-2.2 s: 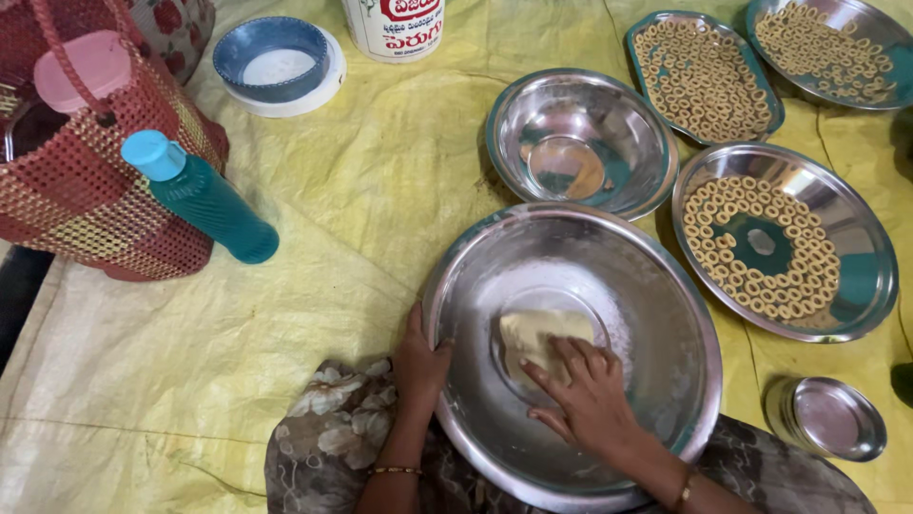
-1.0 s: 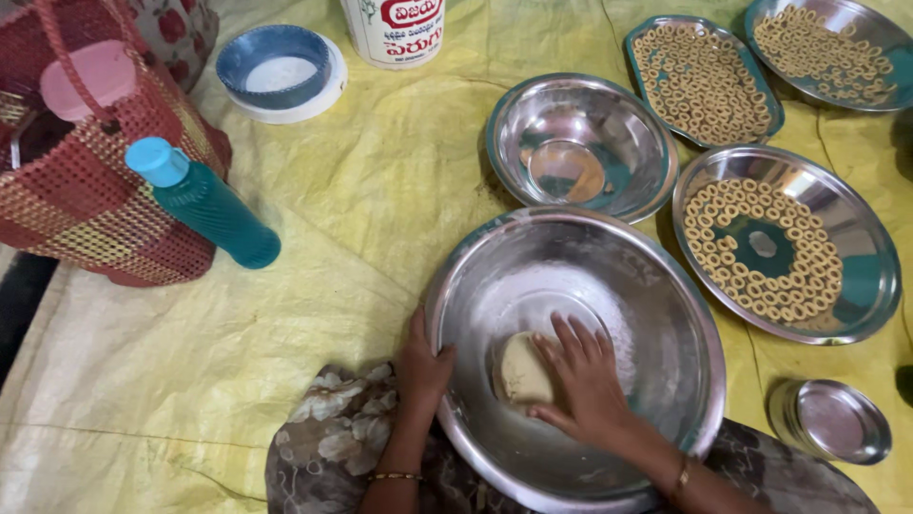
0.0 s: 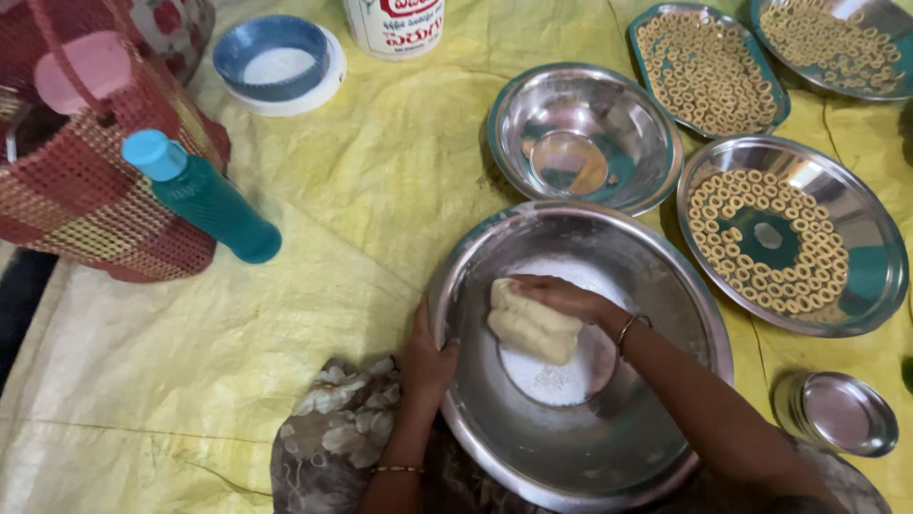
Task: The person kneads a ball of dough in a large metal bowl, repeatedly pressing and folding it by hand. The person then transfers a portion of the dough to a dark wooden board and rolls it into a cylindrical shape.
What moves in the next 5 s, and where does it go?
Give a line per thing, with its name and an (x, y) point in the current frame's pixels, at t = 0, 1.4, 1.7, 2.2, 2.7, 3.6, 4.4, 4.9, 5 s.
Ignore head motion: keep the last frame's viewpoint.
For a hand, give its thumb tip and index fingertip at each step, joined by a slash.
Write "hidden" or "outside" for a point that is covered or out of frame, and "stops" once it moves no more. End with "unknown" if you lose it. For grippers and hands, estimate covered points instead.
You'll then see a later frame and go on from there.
large dough ball: (534, 323) (531, 316) (526, 320) (540, 365) (521, 328) (535, 291) (554, 365) (559, 349) (553, 349)
left hand: (456, 340)/(420, 298) (453, 342)/(418, 298) (451, 340)/(415, 299) (453, 344)/(419, 301) (453, 342)/(418, 302) (453, 344)/(419, 305) (598, 429)/(577, 338) (564, 391)/(568, 312) (565, 392)/(568, 315)
right hand: (508, 293)/(502, 285) (539, 288)/(558, 237) (504, 266)/(521, 218) (519, 398)/(522, 344) (509, 304)/(526, 251) (513, 228)/(527, 183) (644, 333)/(660, 298) (614, 326)/(627, 302) (593, 328)/(604, 301)

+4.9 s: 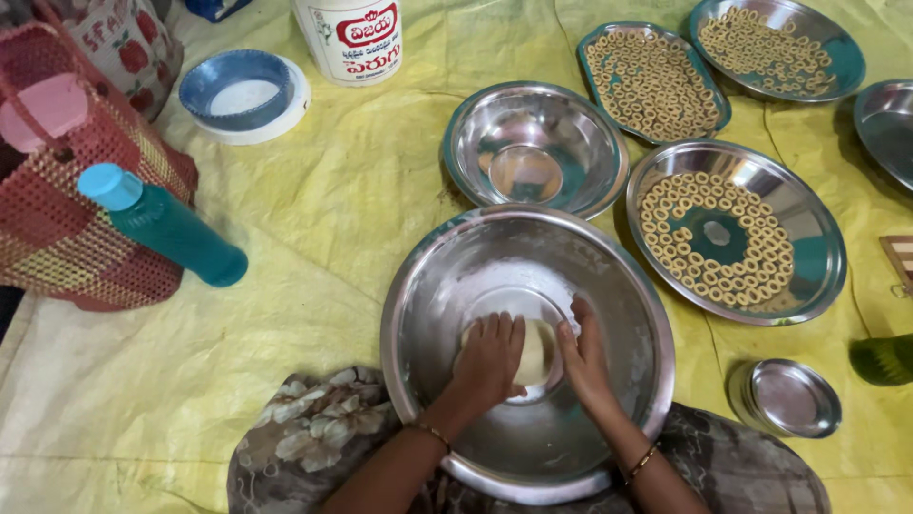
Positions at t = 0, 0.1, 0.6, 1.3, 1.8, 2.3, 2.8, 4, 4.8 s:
large dough ball: (512, 351) (509, 352) (513, 332) (503, 333) (512, 333) (531, 347) (544, 356) (503, 352) (517, 355)
left hand: (520, 392)/(517, 315) (521, 393)/(517, 318) (523, 362)/(504, 293) (508, 317)/(487, 294) (477, 286)/(499, 281) (525, 327)/(499, 301) (556, 394)/(498, 305) (501, 367)/(464, 312) (515, 373)/(482, 325)
right hand: (564, 325)/(577, 302) (546, 329)/(556, 302) (594, 295)/(583, 292) (561, 309)/(539, 296) (559, 318)/(538, 287) (586, 315)/(541, 305) (619, 312)/(586, 277) (522, 344)/(543, 276) (522, 341)/(530, 309)

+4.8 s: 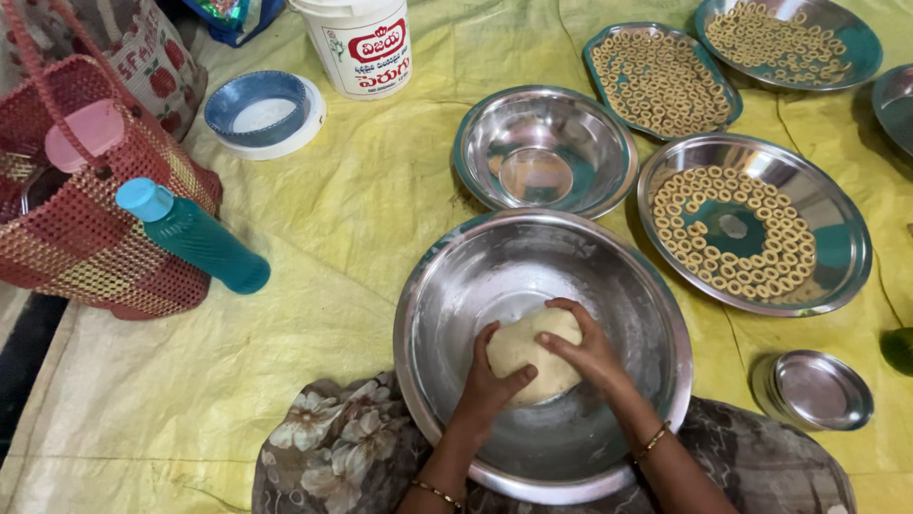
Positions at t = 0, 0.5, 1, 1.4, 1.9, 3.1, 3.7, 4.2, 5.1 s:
large dough ball: (534, 354) (546, 361) (541, 368) (552, 349) (555, 360) (546, 362) (499, 356) (496, 362) (489, 352)
small dough portion: hidden hidden hidden hidden (648, 310) hidden hidden (529, 348) (529, 348)
left hand: (531, 371)/(498, 325) (531, 393)/(514, 334) (504, 406)/(502, 331) (502, 361)/(518, 340) (574, 401)/(510, 355) (477, 353)/(497, 325) (448, 350)/(492, 333) (442, 357)/(488, 344) (443, 347)/(476, 332)
right hand: (538, 340)/(545, 309) (566, 348)/(562, 303) (598, 348)/(578, 311) (616, 322)/(596, 312) (629, 313)/(670, 304) (614, 328)/(562, 295) (519, 382)/(524, 337) (476, 416)/(482, 375) (506, 387)/(512, 364)

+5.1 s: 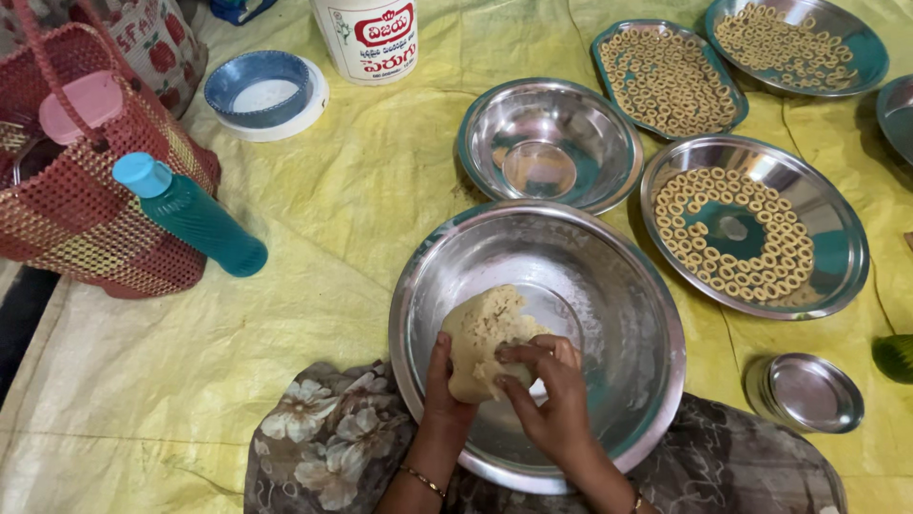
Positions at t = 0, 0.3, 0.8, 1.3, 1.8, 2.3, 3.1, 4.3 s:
large dough ball: (485, 343) (486, 339) (480, 336) (485, 338) (479, 336) (511, 366) (495, 371) (503, 362)
left hand: (438, 336)/(472, 323) (447, 332)/(470, 316) (442, 328)/(462, 310) (449, 331)/(458, 309) (444, 329)/(452, 308) (476, 354)/(484, 308) (468, 340)/(491, 322) (452, 328)/(500, 314)
right hand: (502, 378)/(508, 355) (522, 363)/(524, 344) (517, 374)/(515, 360) (517, 381)/(521, 374) (515, 380)/(523, 371) (551, 362)/(536, 307) (482, 394)/(494, 360) (463, 390)/(486, 345)

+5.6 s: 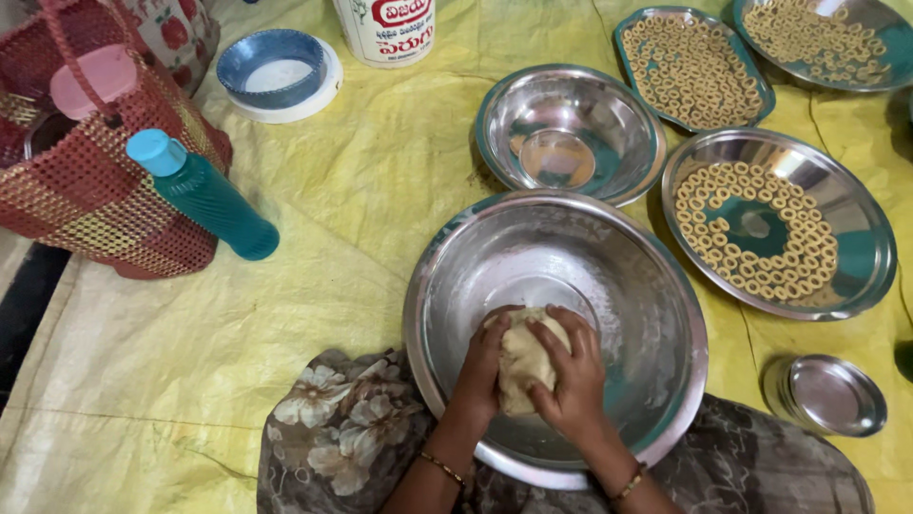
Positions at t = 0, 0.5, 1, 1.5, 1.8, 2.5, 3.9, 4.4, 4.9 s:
large dough ball: (529, 358) (568, 332) (523, 356) (563, 337) (522, 353) (537, 356) (531, 361) (520, 353) (521, 354)
left hand: (499, 311)/(521, 307) (477, 302)/(517, 292) (487, 314)/(521, 311) (475, 303)/(499, 287) (466, 313)/(514, 302) (487, 315)/(519, 312) (485, 316)/(514, 310) (472, 314)/(504, 309) (474, 317)/(508, 312)
right hand: (526, 371)/(534, 322) (642, 314)/(591, 292) (495, 380)/(524, 310) (636, 307)/(579, 291) (567, 336)/(564, 284) (564, 325)/(553, 312) (628, 316)/(627, 280) (578, 328)/(613, 294) (547, 334)/(566, 301)

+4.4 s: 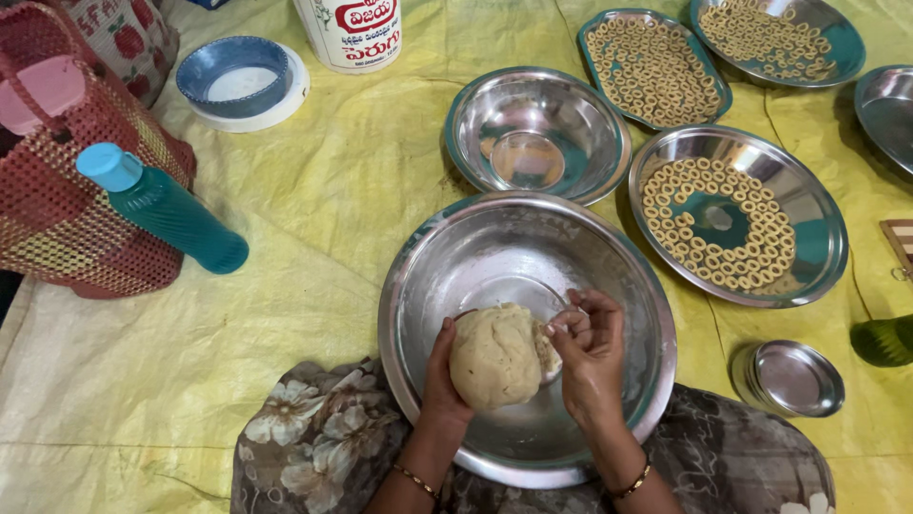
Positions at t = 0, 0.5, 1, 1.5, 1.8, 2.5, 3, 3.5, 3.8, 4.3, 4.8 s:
large dough ball: (495, 357) (494, 358) (485, 351) (484, 351) (485, 349) (487, 352) (495, 371) (522, 344) (491, 281) stops
small dough portion: (546, 350) (546, 350) (546, 350) (546, 350) (546, 350) (546, 350) (546, 350) (546, 350) (546, 350) (492, 341) (499, 361)
left hand: (447, 321)/(479, 314) (450, 323)/(483, 317) (434, 321)/(476, 316) (435, 319)/(472, 313) (432, 317)/(469, 310) (437, 320)/(475, 314) (448, 321)/(491, 314) (410, 314)/(463, 292) (402, 299)/(425, 287) (426, 309)/(432, 304) (444, 313)/(446, 309)
right hand: (550, 330)/(582, 295) (520, 337)/(538, 304) (473, 383)/(478, 341) (507, 386)/(495, 334) (563, 337)/(588, 295) (555, 355)/(570, 328) (547, 345)/(523, 312) (583, 307)/(536, 298) (608, 271)/(586, 250) (494, 347)/(531, 304) (497, 350)/(523, 327)

